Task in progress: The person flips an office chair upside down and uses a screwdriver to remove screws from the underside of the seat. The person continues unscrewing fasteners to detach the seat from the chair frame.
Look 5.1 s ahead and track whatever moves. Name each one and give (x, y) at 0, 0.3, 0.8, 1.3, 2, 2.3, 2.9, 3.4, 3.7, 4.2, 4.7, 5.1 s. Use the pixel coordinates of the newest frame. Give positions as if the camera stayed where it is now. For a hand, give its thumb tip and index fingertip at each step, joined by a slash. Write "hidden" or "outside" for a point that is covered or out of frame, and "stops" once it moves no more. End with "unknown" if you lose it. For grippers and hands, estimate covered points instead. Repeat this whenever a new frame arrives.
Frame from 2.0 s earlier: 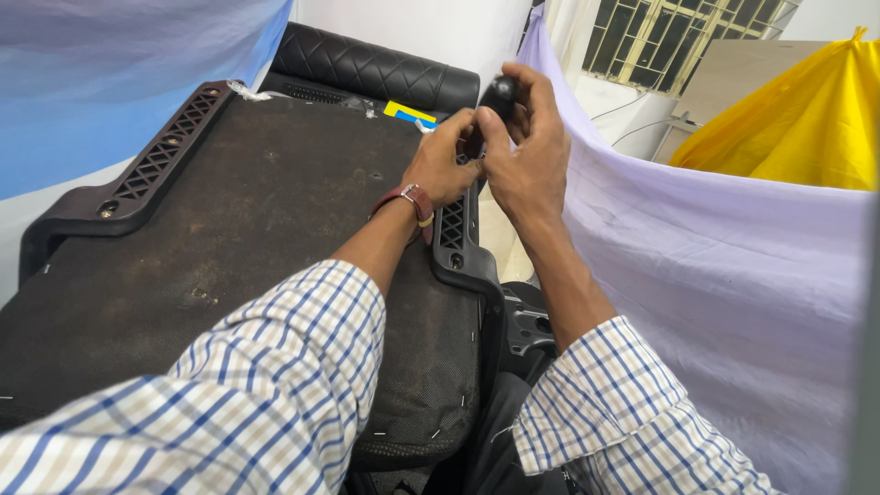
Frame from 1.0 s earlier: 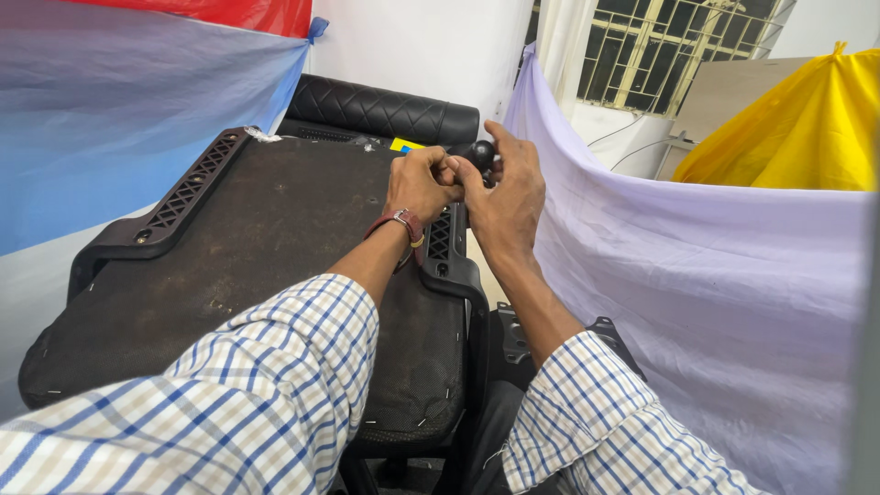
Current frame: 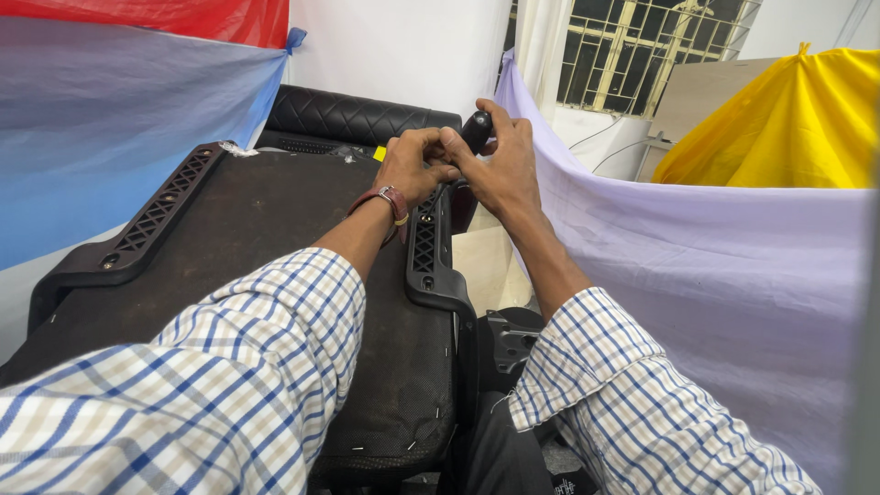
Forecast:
left hand: (452, 174)/(452, 151) (462, 170)/(462, 145) (471, 167)/(467, 136) (473, 163)/(472, 130) (472, 179)/(460, 153) (483, 175)/(476, 150) (476, 184)/(471, 165) (475, 183)/(467, 168) (479, 186)/(467, 175) (476, 183)/(466, 176) (472, 183)/(464, 172) (471, 189)/(456, 165)
right hand: (457, 136)/(481, 102) (461, 133)/(473, 96) (458, 126)/(470, 83) (468, 122)/(471, 85) (469, 109)/(482, 106) (469, 121)/(485, 103) (465, 130)/(483, 115) (469, 129)/(485, 113) (453, 136)/(455, 113) (458, 132)/(472, 117) (465, 131)/(488, 114) (453, 142)/(459, 103)

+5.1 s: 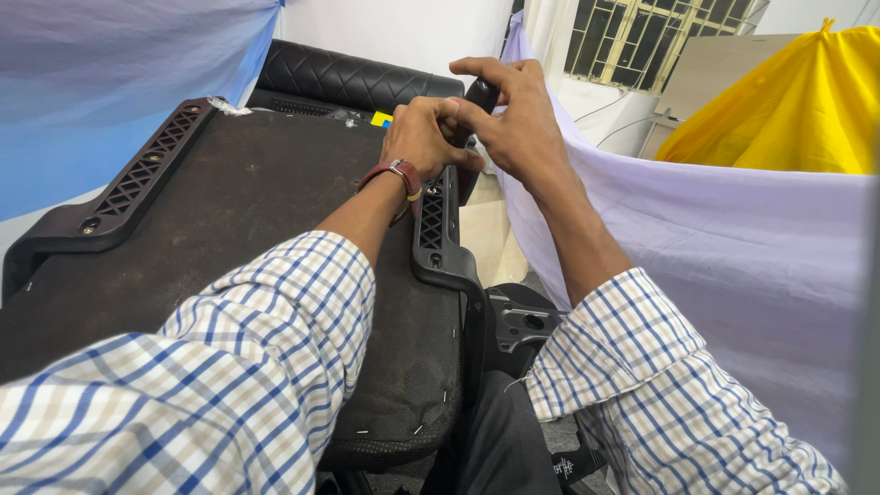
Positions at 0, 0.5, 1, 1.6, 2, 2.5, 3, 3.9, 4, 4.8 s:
black-handled screwdriver: (474, 107) (475, 104) (488, 103) (483, 99) (483, 98) (479, 92) (490, 94) (480, 95) (483, 92) (477, 100)
left hand: (475, 165)/(460, 137) (469, 167)/(457, 136) (474, 158)/(463, 128) (485, 154)/(484, 112) (475, 144)/(469, 111) (484, 146)/(484, 118) (483, 146)/(485, 111) (484, 149)/(487, 114) (483, 145)/(482, 116) (475, 141)/(462, 122)
right hand: (459, 111)/(467, 67) (456, 116)/(484, 44) (467, 97)/(502, 64) (466, 107)/(494, 62) (451, 109)/(492, 64) (460, 108)/(496, 66) (471, 103)/(508, 60) (471, 96)/(486, 48) (480, 95)/(493, 43) (466, 114)/(483, 57)

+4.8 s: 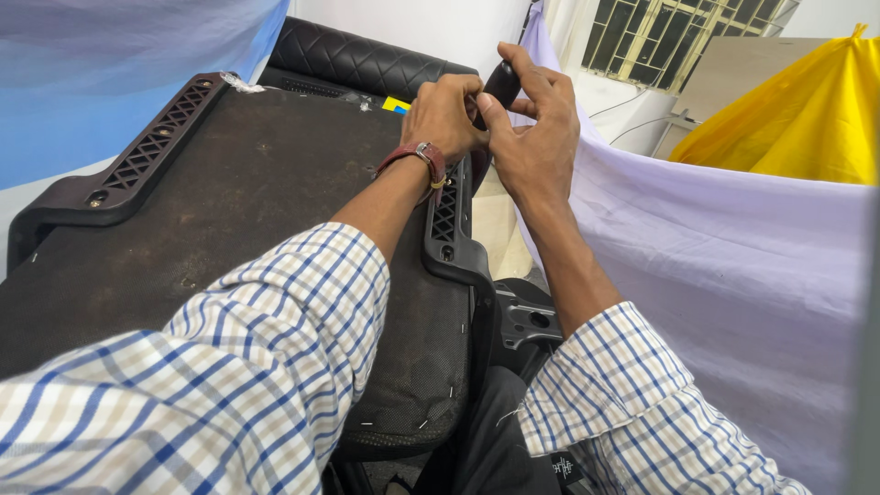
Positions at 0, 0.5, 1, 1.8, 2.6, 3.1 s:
black-handled screwdriver: (496, 92) (508, 88) (513, 101) (498, 85) (517, 94) (512, 90)
left hand: (491, 134)/(479, 114) (485, 129)/(493, 85) (505, 149)/(502, 105) (496, 129)/(478, 104) (502, 137)/(509, 106) (505, 138)/(502, 101)
right hand: (485, 106)/(507, 48) (501, 103)/(525, 40) (499, 91)/(514, 57) (484, 94)/(524, 50) (512, 89)/(537, 64) (505, 87)/(526, 51)

